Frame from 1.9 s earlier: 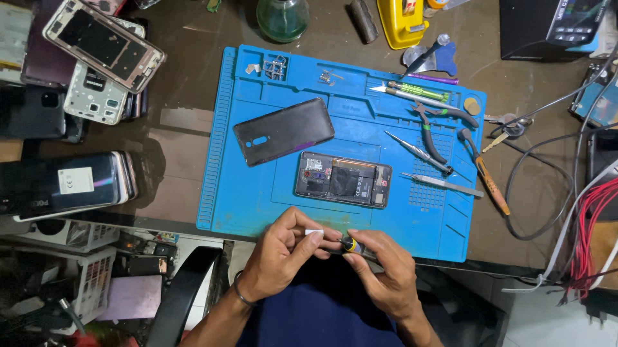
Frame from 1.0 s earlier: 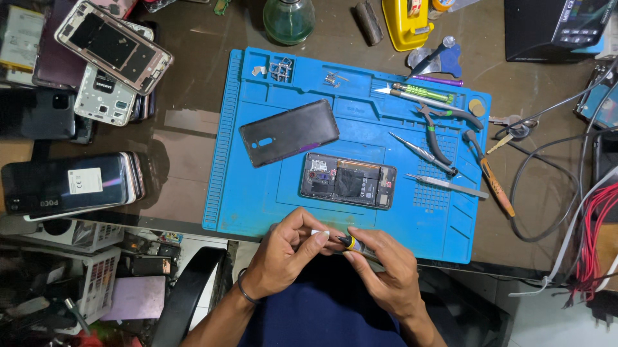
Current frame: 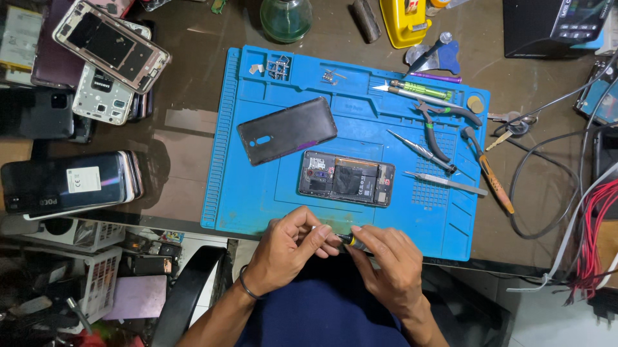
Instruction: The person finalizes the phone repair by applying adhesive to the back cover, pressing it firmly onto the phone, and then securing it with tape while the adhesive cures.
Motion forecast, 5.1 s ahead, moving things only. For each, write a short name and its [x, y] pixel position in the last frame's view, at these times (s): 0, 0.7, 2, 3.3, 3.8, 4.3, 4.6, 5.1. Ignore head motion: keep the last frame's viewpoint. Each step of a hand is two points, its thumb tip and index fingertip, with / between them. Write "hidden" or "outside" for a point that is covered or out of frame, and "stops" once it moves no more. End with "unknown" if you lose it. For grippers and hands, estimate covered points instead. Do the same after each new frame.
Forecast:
yellow glue tube: [360, 244] [357, 251] outside [371, 10] stops
small white glue cap: [315, 228] [329, 243] outside outside stops
magenta phone back cover: [287, 131] [287, 131] [287, 131] [288, 131] [333, 212] [347, 250] [350, 196] [333, 176]
left hand: [330, 230]/[325, 237] [335, 245]/[341, 236] [231, 183]/[217, 148] [260, 150]/[251, 99] [308, 226]/[314, 196] [312, 246]/[331, 232] [280, 190]/[284, 154] [303, 204]/[291, 152]
right hand: [347, 245]/[353, 228] [348, 256]/[356, 236] [380, 4]/outside [312, 135]/[307, 109] [365, 217]/[367, 213] [372, 278]/[342, 247] [358, 222]/[353, 191] [343, 203]/[333, 174]

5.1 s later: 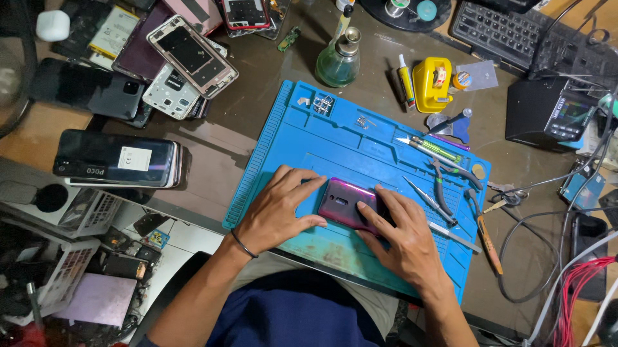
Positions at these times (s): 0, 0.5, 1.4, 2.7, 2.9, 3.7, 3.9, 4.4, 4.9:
left hand: [323, 227]/[325, 178] [321, 225]/[325, 180] [327, 218]/[331, 189] [347, 209]/[344, 190] [367, 225]/[370, 208] [366, 220]/[374, 201] [360, 212]/[370, 194] [426, 83]/[468, 42] [414, 88]/[448, 69]
right hand: [359, 232]/[360, 204] [360, 234]/[360, 207] [358, 233]/[358, 203] [414, 245]/[394, 229] [407, 235]/[390, 219] [488, 129]/[481, 121] [464, 96]/[457, 100] [429, 95]/[439, 97] [443, 86]/[444, 96]

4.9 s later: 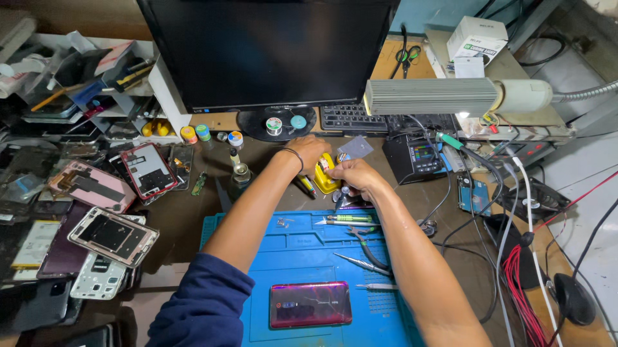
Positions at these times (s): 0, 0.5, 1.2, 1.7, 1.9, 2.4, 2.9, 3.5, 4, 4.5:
magenta phone back cover: [310, 305] [310, 305] [310, 305] [310, 305] [310, 305] [310, 305] [311, 301] [316, 300] [319, 314] [314, 309]
clear tape strip: hidden hidden [341, 185] [341, 187] [344, 186] [375, 225] hidden hidden hidden hidden
left hand: [310, 178]/[328, 156] [310, 171]/[320, 153] [316, 155]/[321, 154] [318, 152]/[322, 154] [318, 151]/[323, 155] [283, 229]/[279, 215] [302, 318]/[299, 267] [307, 323]/[299, 272] [303, 332]/[299, 298] [295, 325]/[247, 292]
right hand: [327, 172]/[332, 177] [333, 174]/[337, 178] [346, 187]/[348, 193] [344, 188]/[341, 193] [352, 186]/[348, 189] [386, 217]/[385, 220] [333, 321]/[332, 280] [335, 323]/[327, 270] [322, 323]/[330, 289] [319, 313]/[339, 287]

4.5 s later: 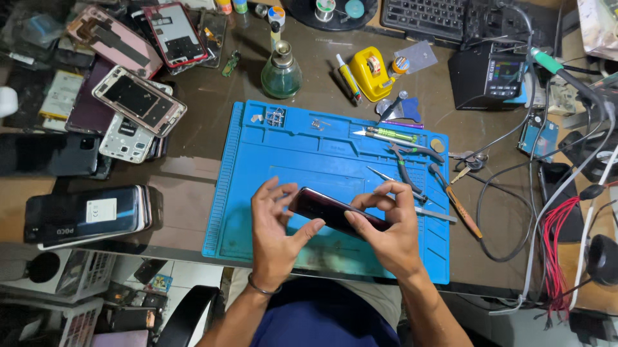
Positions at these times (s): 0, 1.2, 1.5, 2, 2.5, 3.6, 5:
magenta phone back cover: [338, 214] [322, 220] [321, 221] [312, 221] [318, 237] [311, 210] [321, 141]
smartphone body: [338, 214] [322, 220] [321, 221] [312, 221] [318, 237] [311, 210] [321, 141]
clear tape strip: hidden [337, 229] [338, 229] [336, 226] [336, 238] [330, 204] hidden
left hand: [322, 221]/[276, 181] [329, 222]/[324, 209] [334, 226]/[324, 210] [329, 220]/[321, 208] [330, 232]/[330, 220] [317, 217]/[310, 202] [321, 139]/[320, 122]
right hand: [348, 215]/[375, 195] [348, 232]/[354, 233] [349, 232]/[353, 235] [348, 222]/[353, 231] [334, 227]/[330, 232] [344, 228]/[349, 219] [386, 78]/[385, 81]

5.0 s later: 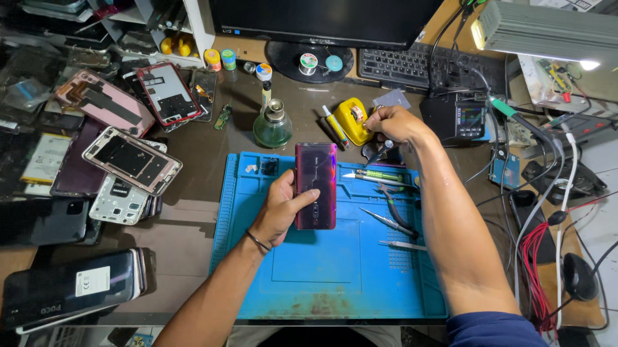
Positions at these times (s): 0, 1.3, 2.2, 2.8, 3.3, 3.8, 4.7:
magenta phone back cover: [316, 186] [318, 190] [322, 195] [323, 198] [328, 204] [328, 204] [322, 204]
smartphone body: [316, 186] [318, 190] [322, 195] [323, 198] [328, 204] [328, 204] [322, 204]
clear tape strip: hidden [374, 139] [374, 141] [380, 141] [368, 222] [346, 218] [342, 216]
left hand: [321, 190]/[318, 173] [324, 192]/[322, 175] [327, 198]/[326, 182] [328, 201]/[327, 184] [338, 218]/[332, 190] [340, 217]/[332, 193] [341, 212]/[329, 190]
right hand: [370, 124]/[369, 127] [379, 142]/[378, 148] [374, 141]/[377, 144] [380, 144]/[379, 141] [382, 218]/[372, 222] [356, 217]/[357, 220] [356, 217]/[346, 212]

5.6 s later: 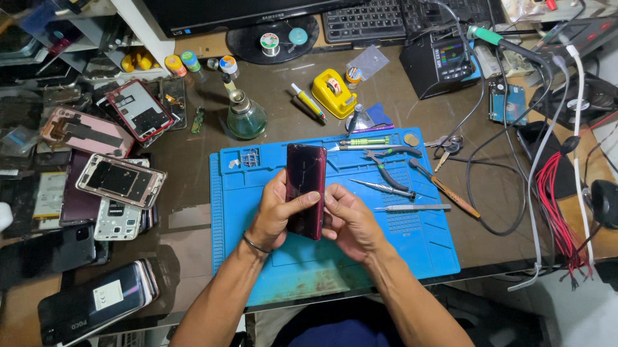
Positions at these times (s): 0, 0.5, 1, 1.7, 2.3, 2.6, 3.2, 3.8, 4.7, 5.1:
magenta phone back cover: [305, 191] [302, 187] [294, 182] [288, 174] [287, 174] [286, 174] [286, 174] [286, 174] [291, 175] [290, 187]
smartphone body: [305, 191] [302, 187] [294, 182] [288, 174] [287, 174] [286, 174] [286, 174] [286, 174] [291, 175] [290, 187]
clear tape strip: hidden hidden hidden hidden [343, 95] [343, 95] [348, 104] [358, 104] [358, 107] [373, 107]
left hand: [320, 194]/[311, 176] [319, 191]/[307, 173] [297, 170]/[294, 163] [294, 172]/[288, 157] [294, 172]/[289, 157] [292, 172]/[287, 158] [293, 171]/[288, 159] [292, 170]/[287, 156] [294, 172]/[290, 156] [289, 168]/[291, 174]
right hand: [323, 195]/[323, 200] [331, 194]/[323, 194] [398, 129]/[389, 127] [348, 96]/[348, 98] [349, 95]/[351, 97] [349, 96]/[351, 101] [356, 100]/[359, 106] [365, 115]/[366, 117] [363, 119]/[360, 121] [383, 106]/[385, 106]

